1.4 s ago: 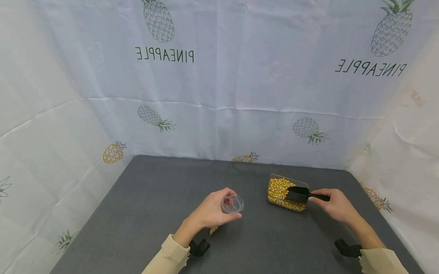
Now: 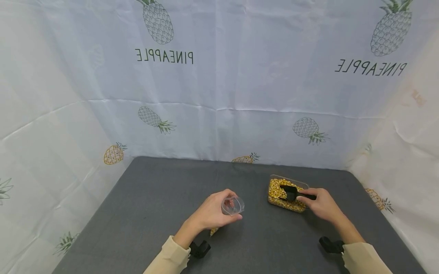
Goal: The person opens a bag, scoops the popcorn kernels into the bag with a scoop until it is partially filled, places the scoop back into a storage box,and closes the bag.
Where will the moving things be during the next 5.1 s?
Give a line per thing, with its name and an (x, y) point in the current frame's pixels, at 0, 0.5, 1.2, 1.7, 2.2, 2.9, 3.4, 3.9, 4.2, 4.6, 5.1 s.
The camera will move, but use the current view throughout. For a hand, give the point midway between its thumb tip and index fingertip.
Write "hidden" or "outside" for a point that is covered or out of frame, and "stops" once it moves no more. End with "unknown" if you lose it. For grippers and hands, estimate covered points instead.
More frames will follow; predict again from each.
black plastic scoop: (293, 193) (297, 194) (301, 194) (298, 191) (289, 190) (273, 193) (263, 194) (258, 199) (255, 200) stops
right hand: (299, 198) (305, 198) (310, 199) (308, 197) (299, 194) (284, 196) (274, 197) (269, 202) (265, 203) (265, 202) (264, 205)

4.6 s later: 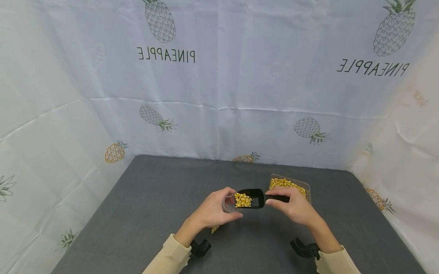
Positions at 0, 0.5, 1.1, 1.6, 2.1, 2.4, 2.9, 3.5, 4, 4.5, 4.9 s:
black plastic scoop: (257, 199) (255, 201) (253, 201) (251, 201) (250, 200) (250, 200) (249, 200) (248, 200) (246, 199) (249, 199) (258, 198)
right hand: (266, 201) (264, 204) (263, 203) (259, 203) (257, 203) (257, 202) (257, 202) (257, 203) (255, 203) (258, 202) (267, 201)

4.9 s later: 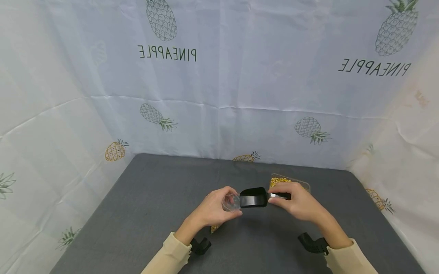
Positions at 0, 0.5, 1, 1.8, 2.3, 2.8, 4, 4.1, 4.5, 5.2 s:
black plastic scoop: (259, 197) (269, 195) (282, 194) (297, 192) (306, 193) (309, 192) (299, 192) stops
right hand: (268, 200) (280, 196) (293, 196) (308, 196) (318, 197) (320, 196) (306, 196) (304, 196) stops

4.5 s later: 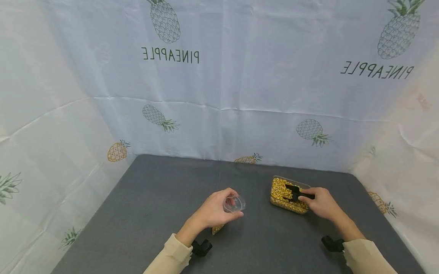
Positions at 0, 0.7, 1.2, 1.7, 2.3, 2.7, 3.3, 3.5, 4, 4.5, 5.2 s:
black plastic scoop: (295, 193) (297, 193) (300, 194) (304, 194) (307, 195) (306, 194) (296, 193) (292, 194) (280, 200) (271, 203) (262, 201)
right hand: (301, 198) (304, 197) (307, 198) (313, 200) (317, 201) (316, 200) (307, 198) (302, 199) (291, 204) (282, 207) (273, 205)

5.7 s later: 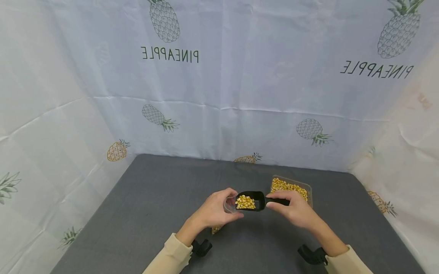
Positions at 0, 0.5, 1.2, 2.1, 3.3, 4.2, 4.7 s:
black plastic scoop: (257, 201) (255, 202) (252, 201) (250, 201) (247, 200) (251, 200) (259, 199)
right hand: (267, 204) (265, 205) (260, 204) (258, 204) (256, 204) (260, 204) (268, 202)

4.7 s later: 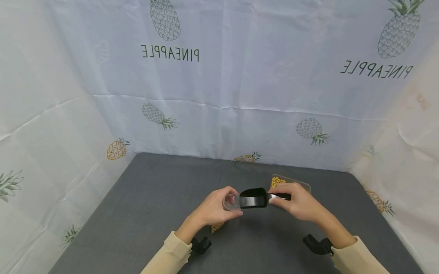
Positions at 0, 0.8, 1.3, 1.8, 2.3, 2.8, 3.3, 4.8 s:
black plastic scoop: (259, 198) (275, 194) (287, 193) (299, 193) (305, 195) (306, 196) (303, 197) (293, 195)
right hand: (268, 201) (286, 196) (299, 195) (311, 197) (317, 200) (316, 200) (313, 201) (300, 200)

